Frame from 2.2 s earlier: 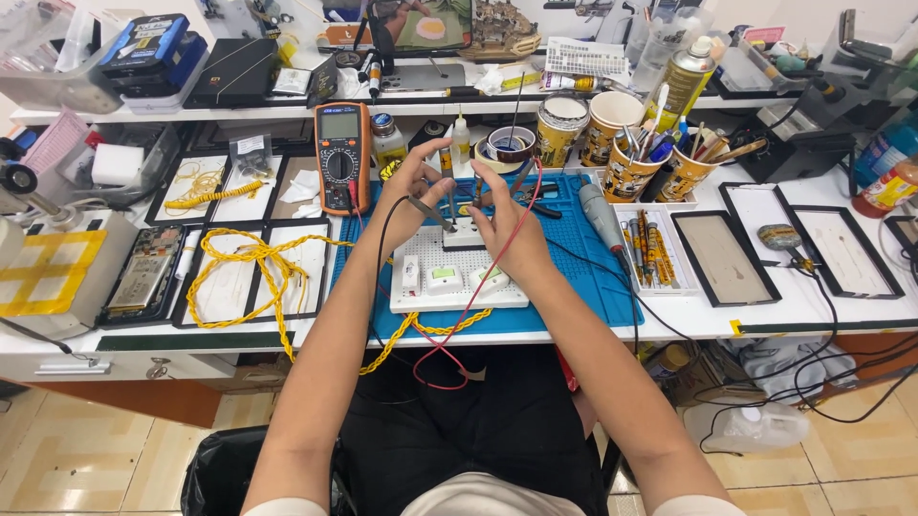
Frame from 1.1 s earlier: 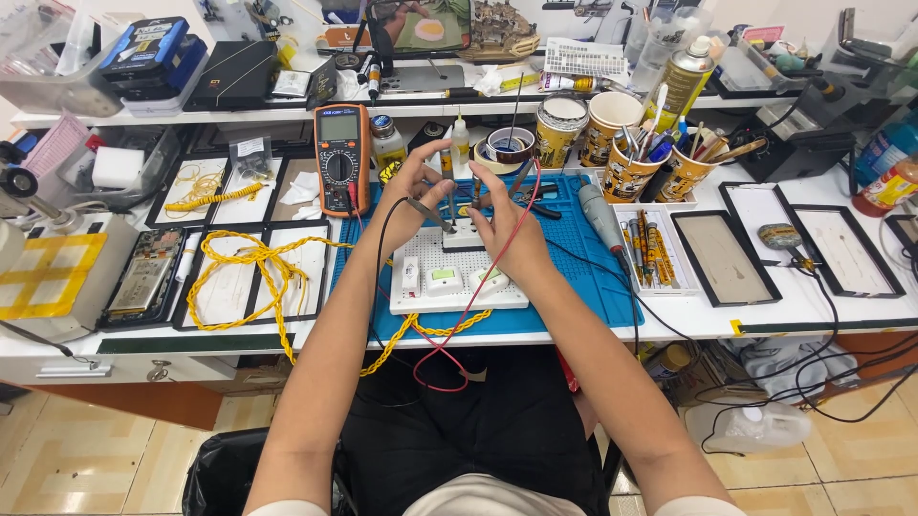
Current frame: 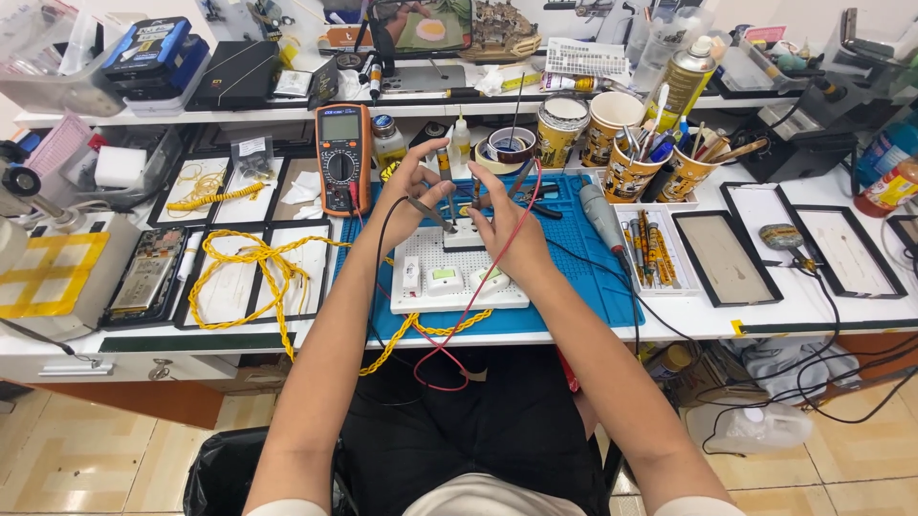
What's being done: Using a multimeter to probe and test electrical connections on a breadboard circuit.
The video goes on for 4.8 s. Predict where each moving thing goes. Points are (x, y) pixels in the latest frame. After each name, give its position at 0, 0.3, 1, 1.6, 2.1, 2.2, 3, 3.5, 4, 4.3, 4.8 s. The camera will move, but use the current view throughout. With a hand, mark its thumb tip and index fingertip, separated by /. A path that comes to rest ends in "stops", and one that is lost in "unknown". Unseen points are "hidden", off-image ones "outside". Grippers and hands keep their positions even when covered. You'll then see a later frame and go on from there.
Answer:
left hand: (449, 183)/(445, 142) (450, 184)/(446, 142) (448, 180)/(451, 141) (453, 182)/(453, 145) (450, 181)/(447, 142) (451, 183)/(450, 144) (451, 181)/(449, 144) (449, 182)/(442, 142) (437, 170)/(443, 161) stops

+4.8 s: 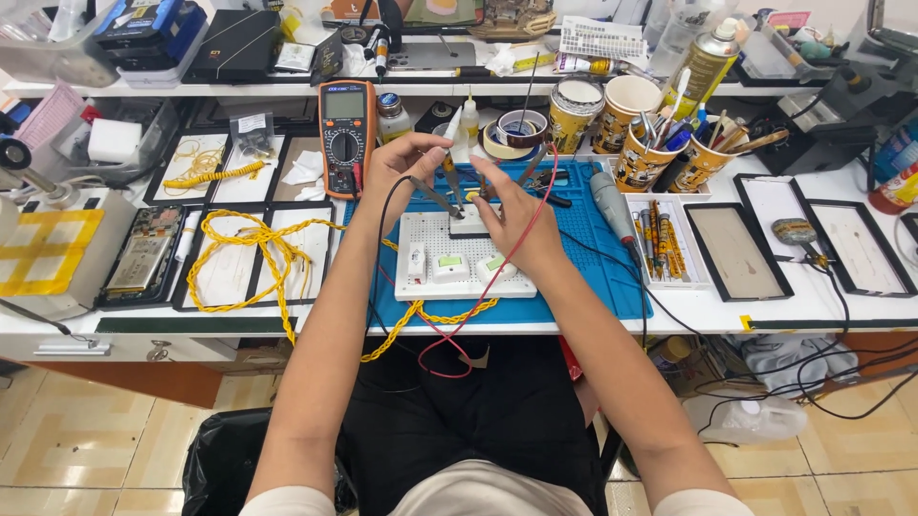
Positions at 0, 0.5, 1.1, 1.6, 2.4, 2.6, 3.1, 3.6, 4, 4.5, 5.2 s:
left hand: (443, 150)/(449, 139) (435, 139)/(441, 131) (429, 134)/(436, 127) (427, 134)/(433, 125) (432, 131)/(437, 125) (430, 130)/(436, 124) (437, 142)/(442, 138) (432, 139)/(437, 134) (435, 139)/(426, 153) (455, 158)/(459, 172) (472, 189)/(471, 179)

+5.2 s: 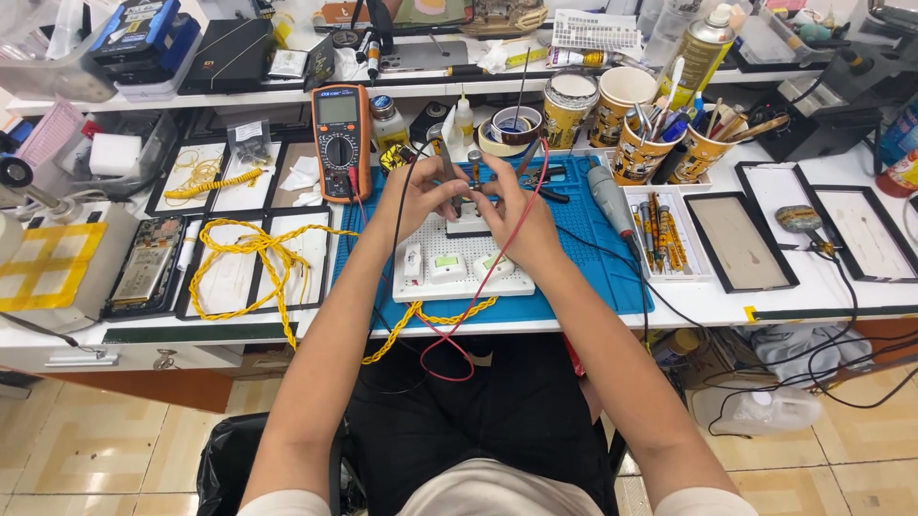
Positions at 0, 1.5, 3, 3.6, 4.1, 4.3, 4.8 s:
black-lead multimeter probe: (436, 189) (460, 177) (461, 176) (460, 174) (465, 174) (463, 183) (448, 164)
red-lead multimeter probe: (525, 159) (531, 161) (513, 169) (507, 178) (502, 156) (528, 157) (509, 164)
yellow-handled tester screwdriver: (446, 162) (471, 188) (453, 179) (473, 184) hidden hidden hidden
slim orange-and-black screwdriver: (476, 172) (508, 189) (488, 173) (488, 178) (487, 182) (496, 189) (493, 194)
left hand: (466, 188)/(465, 178) (465, 180)/(460, 166) (472, 186)/(465, 156) (468, 189)/(468, 162) (473, 192)/(467, 168) (478, 196)/(472, 190) (467, 172)/(461, 185)
right hand: (477, 200)/(479, 154) (520, 161)/(516, 161) (500, 190)/(491, 166) (492, 196)/(482, 184) (502, 174)/(504, 159) (522, 163)/(525, 156) (506, 180)/(503, 164)

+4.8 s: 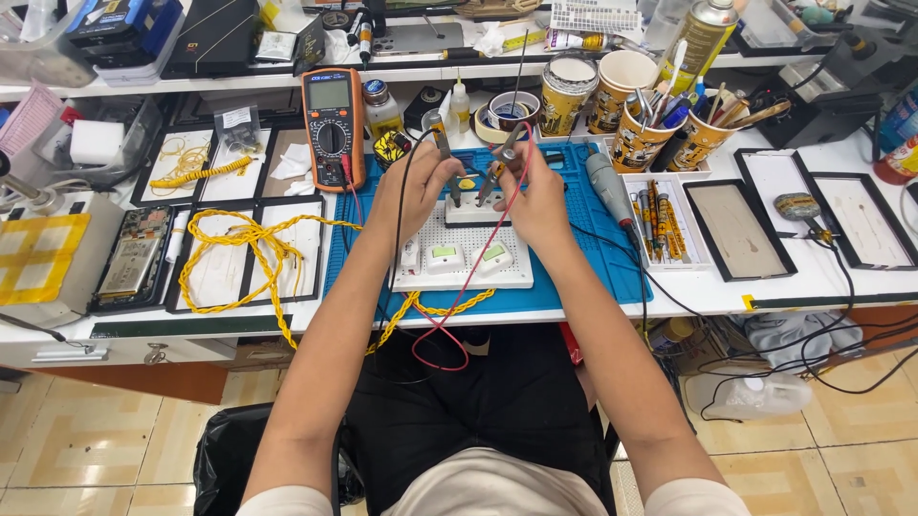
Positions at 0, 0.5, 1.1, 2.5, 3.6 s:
black-lead multimeter probe: (443, 151) (447, 153) (455, 160) (464, 160) (446, 148)
red-lead multimeter probe: (506, 151) (504, 154) (521, 147) (508, 148) (469, 144)
slim orange-and-black screwdriver: (489, 182) (484, 180) hidden (481, 183) (461, 182)
left hand: (463, 160)/(457, 172) (460, 165)/(447, 121) (467, 167)/(457, 135) (464, 173)/(460, 131) (456, 163)/(453, 132)
right hand: (503, 167)/(499, 151) (492, 168)/(492, 155) (500, 159)/(505, 149) (498, 166)/(502, 160) (477, 191)/(470, 173)

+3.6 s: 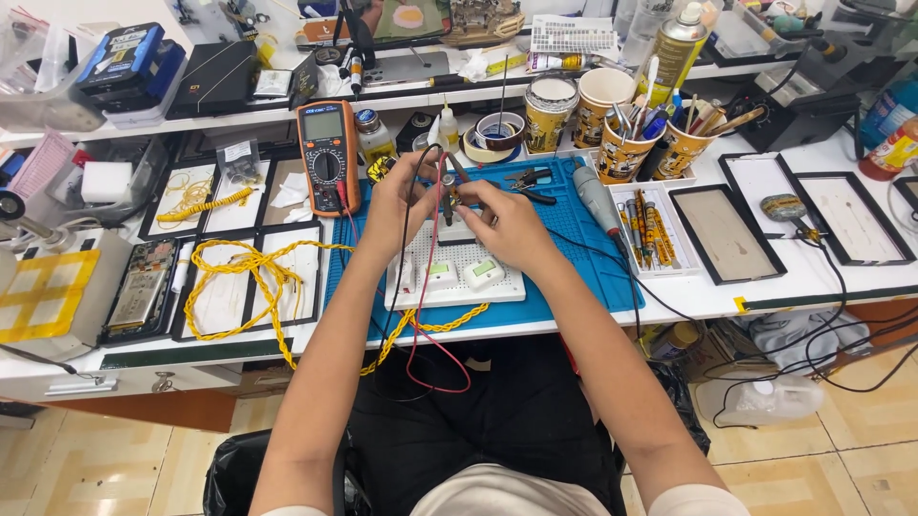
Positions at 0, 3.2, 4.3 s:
black-lead multimeter probe: (433, 169) (415, 186) (435, 189)
slim orange-and-black screwdriver: (449, 201) (458, 181) (468, 190)

